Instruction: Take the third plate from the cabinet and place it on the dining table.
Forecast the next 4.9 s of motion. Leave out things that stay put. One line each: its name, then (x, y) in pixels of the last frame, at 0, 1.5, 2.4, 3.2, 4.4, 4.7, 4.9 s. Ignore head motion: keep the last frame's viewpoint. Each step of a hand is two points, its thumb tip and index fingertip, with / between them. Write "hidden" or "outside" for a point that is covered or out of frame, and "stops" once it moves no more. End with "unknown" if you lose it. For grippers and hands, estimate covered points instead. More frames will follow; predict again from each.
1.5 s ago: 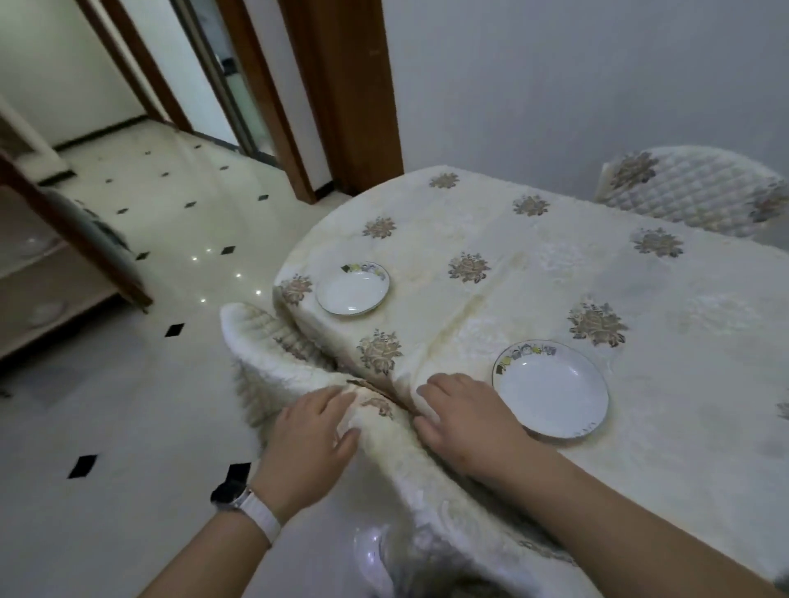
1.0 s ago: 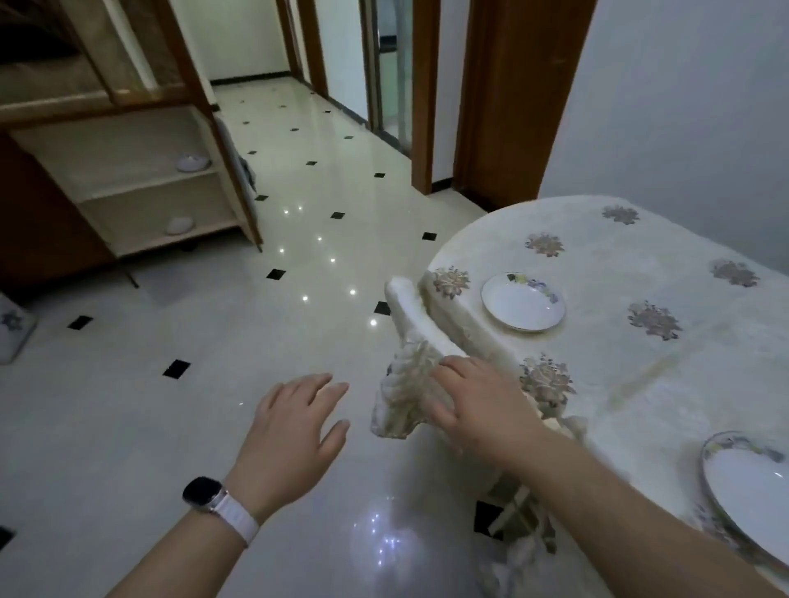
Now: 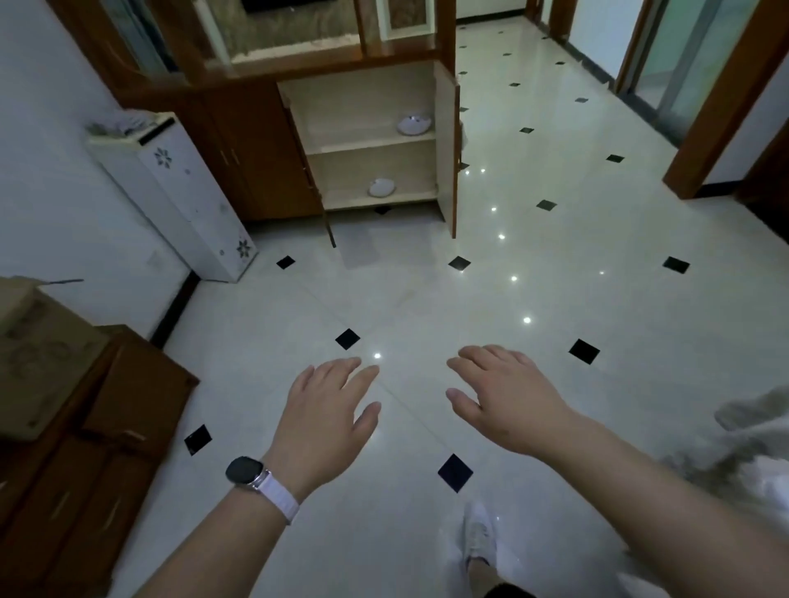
left hand: (373, 407)/(370, 377) (298, 141)/(301, 140) (339, 84)/(339, 84) (353, 71)/(356, 73) (397, 128)/(394, 127) stops
right hand: (452, 391)/(456, 372) (335, 137)/(345, 138) (376, 76)/(381, 79) (380, 54)/(386, 57) (418, 123)/(421, 127) (422, 129)/(426, 130) (421, 129)/(425, 125)

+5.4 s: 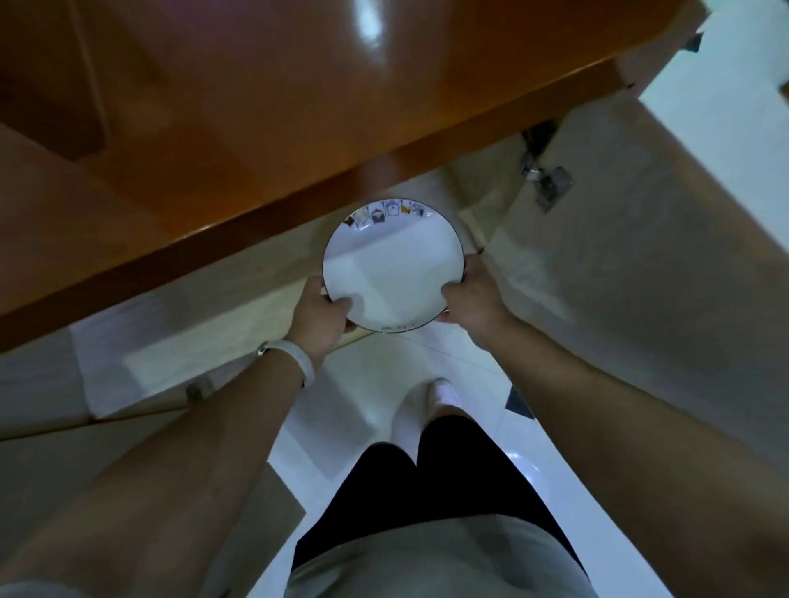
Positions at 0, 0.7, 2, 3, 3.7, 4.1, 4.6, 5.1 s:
white plate with cartoon rim: (393, 265) (419, 433) hidden hidden hidden hidden hidden hidden
left hand: (348, 298)/(342, 282) (323, 535)/(301, 514) unknown
right hand: (447, 289)/(444, 267) (559, 522)/(534, 442) unknown

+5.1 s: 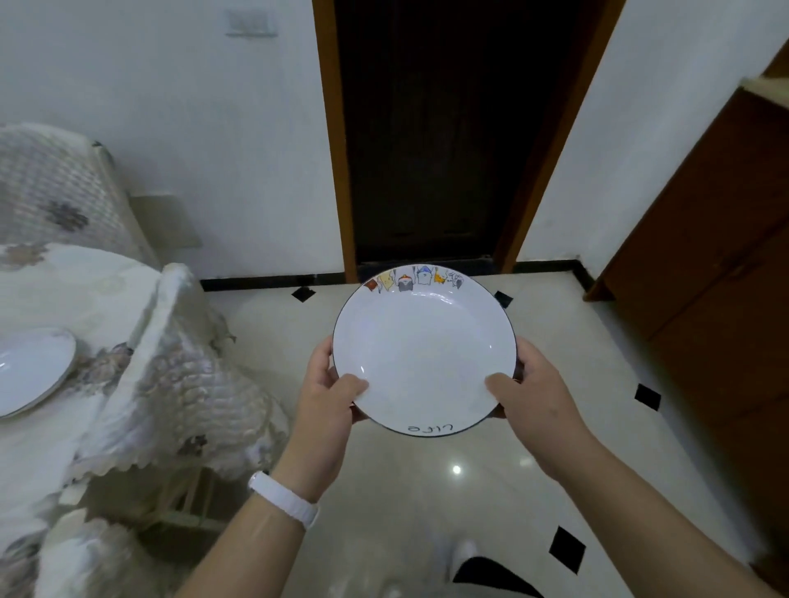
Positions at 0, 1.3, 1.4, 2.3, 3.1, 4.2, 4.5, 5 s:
white plate with cartoon rim: (424, 349) (286, 172) (264, 164) (111, 160) (34, 173) outside outside outside
left hand: (363, 388)/(362, 334) (263, 175)/(247, 159) (237, 167)/(223, 151) (82, 155)/(56, 150) (26, 150)/outside outside outside outside
right hand: (496, 382)/(477, 341) (323, 164)/(305, 141) (298, 157)/(280, 134) (144, 140)/(119, 129) (59, 138)/(30, 132) outside outside outside

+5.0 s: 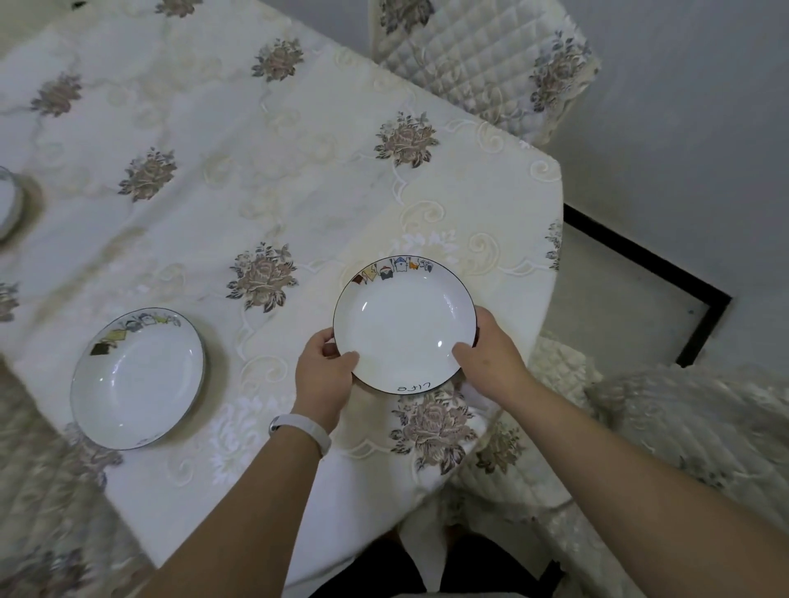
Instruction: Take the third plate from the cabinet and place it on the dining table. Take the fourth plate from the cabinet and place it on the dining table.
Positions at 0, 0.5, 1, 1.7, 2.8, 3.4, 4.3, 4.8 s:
left hand: (355, 357)/(350, 331) (297, 349)/(290, 321) (75, 590)/(76, 503) outside outside outside outside outside
right hand: (461, 347)/(460, 313) (470, 318)/(467, 286) (215, 457)/(228, 403) outside outside outside outside outside

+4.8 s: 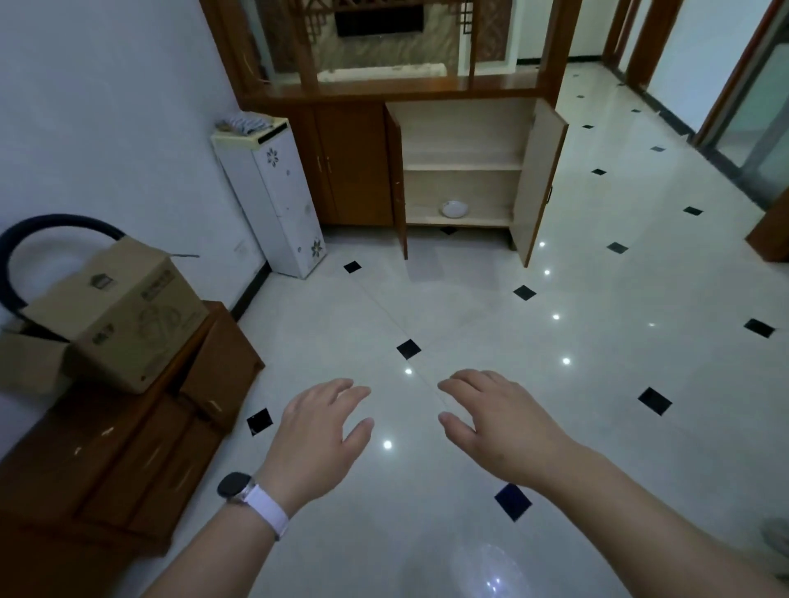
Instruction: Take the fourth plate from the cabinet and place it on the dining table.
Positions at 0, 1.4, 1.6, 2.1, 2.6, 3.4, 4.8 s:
left hand: (368, 419)/(365, 391) (429, 182)/(431, 184) (456, 154)/(455, 155) (462, 137)/(461, 139) (457, 117)/(458, 121) (462, 108)/(463, 106) (448, 190)/(446, 193)
right hand: (442, 412)/(440, 382) (460, 182)/(465, 189) (479, 159)/(482, 159) (490, 130)/(490, 140) (481, 115)/(485, 117) (482, 105)/(483, 109) (463, 187)/(465, 190)

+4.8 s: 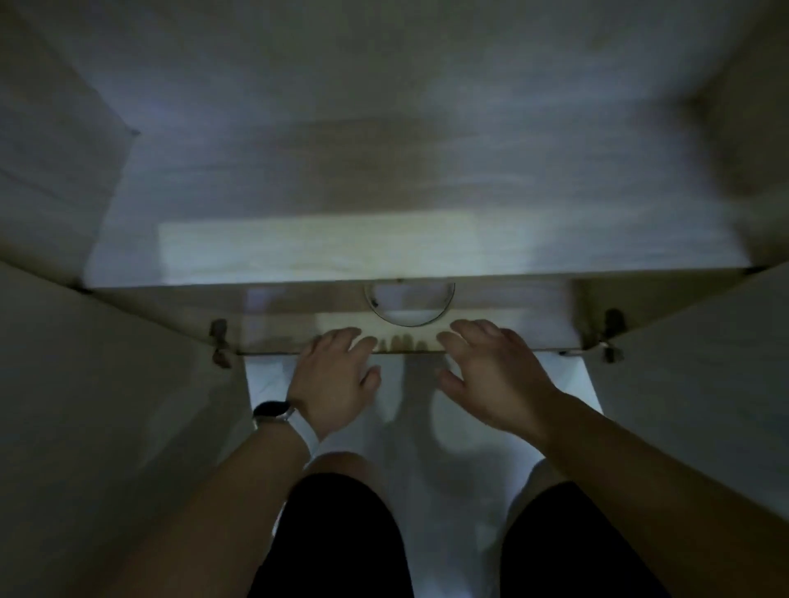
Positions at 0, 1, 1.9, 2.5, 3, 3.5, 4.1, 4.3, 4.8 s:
white plate with cartoon rim: (409, 298) (412, 289) (423, 317) (468, 381) outside hidden hidden hidden hidden
left hand: (375, 370)/(370, 348) (388, 316)/(382, 316) (380, 322)/(390, 313) (410, 383)/(424, 366) (537, 523)/(586, 444) unknown
right hand: (444, 369)/(451, 352) (434, 311)/(433, 314) (463, 317)/(455, 313) (526, 397)/(520, 390) outside unknown

